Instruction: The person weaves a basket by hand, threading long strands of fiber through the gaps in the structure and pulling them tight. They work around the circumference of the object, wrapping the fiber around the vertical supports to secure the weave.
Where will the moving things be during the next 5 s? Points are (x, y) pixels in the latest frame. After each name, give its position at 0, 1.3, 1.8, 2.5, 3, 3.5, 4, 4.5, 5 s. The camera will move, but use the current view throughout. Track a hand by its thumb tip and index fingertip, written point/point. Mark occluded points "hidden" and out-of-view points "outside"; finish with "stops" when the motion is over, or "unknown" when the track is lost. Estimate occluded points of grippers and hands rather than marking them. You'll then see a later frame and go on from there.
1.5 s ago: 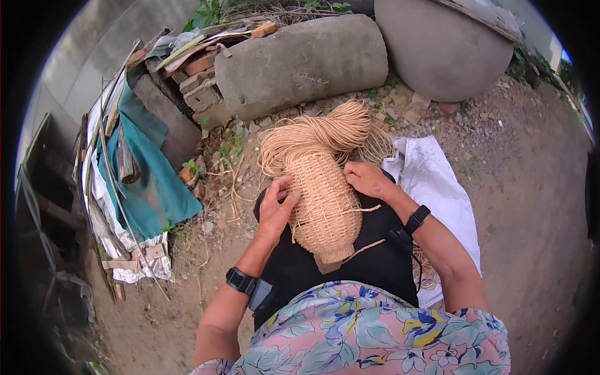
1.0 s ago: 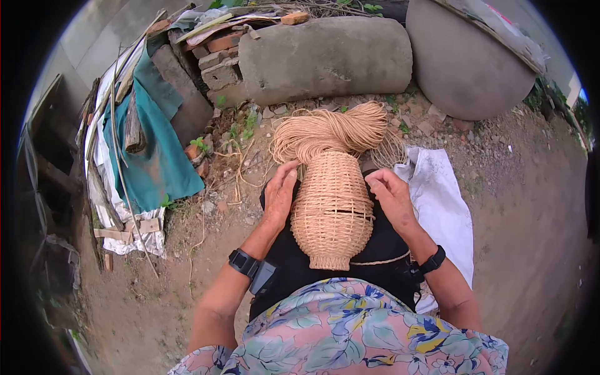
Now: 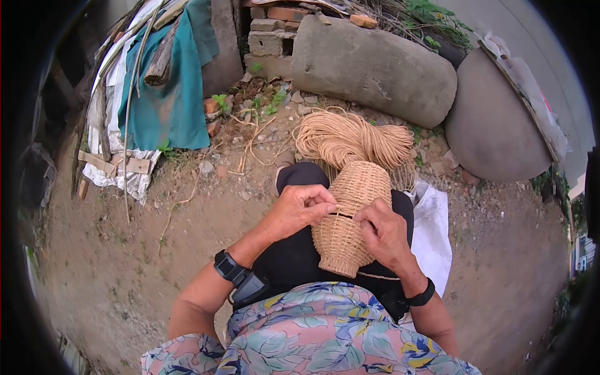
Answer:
woven vase-shaped basket: (351, 217) (363, 219) (356, 218) (362, 220) (363, 221) (372, 225) (366, 229) (359, 228) (377, 229)
long tan weaving strand: (375, 276) (379, 275) (379, 273) (393, 275) (399, 276) (414, 289) (403, 238) (427, 223) (412, 214)
left hand: (333, 207)/(333, 207) (354, 233)/(359, 211) (335, 213)/(337, 200) (331, 226)/(334, 221) (355, 197)/(356, 192) (385, 186)/(388, 174) (388, 195)/(387, 181) (377, 194)/(379, 185) (382, 229)/(389, 221)
right hand: (366, 223)/(362, 221) (368, 232)/(369, 230) (366, 231)/(371, 226) (376, 231)/(380, 228) (396, 222)/(395, 216) (406, 192)/(395, 194) (403, 243)/(404, 235) (471, 241)/(475, 242) (408, 218)/(398, 224)

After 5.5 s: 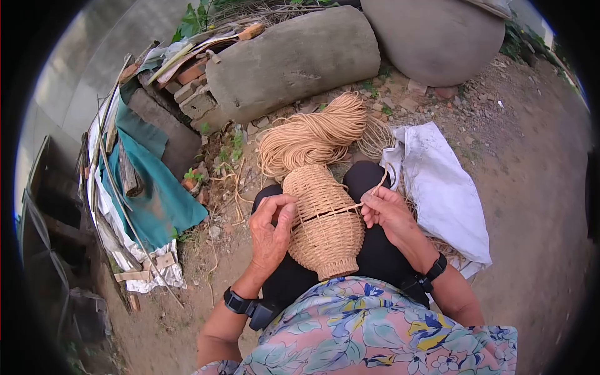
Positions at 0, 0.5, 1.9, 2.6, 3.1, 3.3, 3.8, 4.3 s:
woven vase-shaped basket: (322, 221) (321, 221) (309, 194) (300, 200) (308, 206) (305, 211) stops
long tan weaving strand: (361, 203) (354, 201) (354, 194) (352, 197) (341, 198) (348, 200) (343, 212) (351, 222)
left hand: (292, 208)/(293, 203) (310, 225)/(313, 215) (300, 226)/(301, 213) (315, 266)/(326, 244) (289, 242)/(297, 232) (281, 236)/(291, 231) (285, 239)/(294, 236) (289, 256)/(299, 252)
right hand: (366, 194)/(365, 200) (369, 189)/(365, 191) (355, 189)/(350, 187) (341, 209)/(347, 206) (338, 214)/(344, 214) (376, 198)/(380, 198) (364, 209)/(364, 207) (353, 208)/(356, 210)

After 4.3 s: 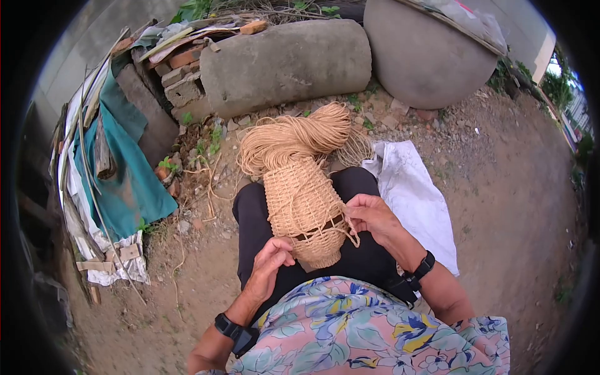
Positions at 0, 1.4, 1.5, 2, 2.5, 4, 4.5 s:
woven vase-shaped basket: (304, 211) (305, 216) (305, 216) (308, 214) (317, 213) (306, 212) (308, 210)
long tan weaving strand: (343, 223) (353, 217) (354, 218) (355, 219) (358, 213) (329, 193) (350, 202)
left hand: (282, 253)/(290, 249) (261, 227)/(265, 231) (263, 228)/(266, 231) (303, 234)/(302, 224) (318, 229)/(317, 214) (285, 222)/(289, 221) (291, 221)/(290, 212)
right hand: (344, 210)/(347, 212) (424, 199)/(423, 213) (431, 199)/(427, 213) (424, 218)/(425, 233) (369, 203)/(361, 210) (331, 207)/(338, 212) (386, 192)/(387, 199)

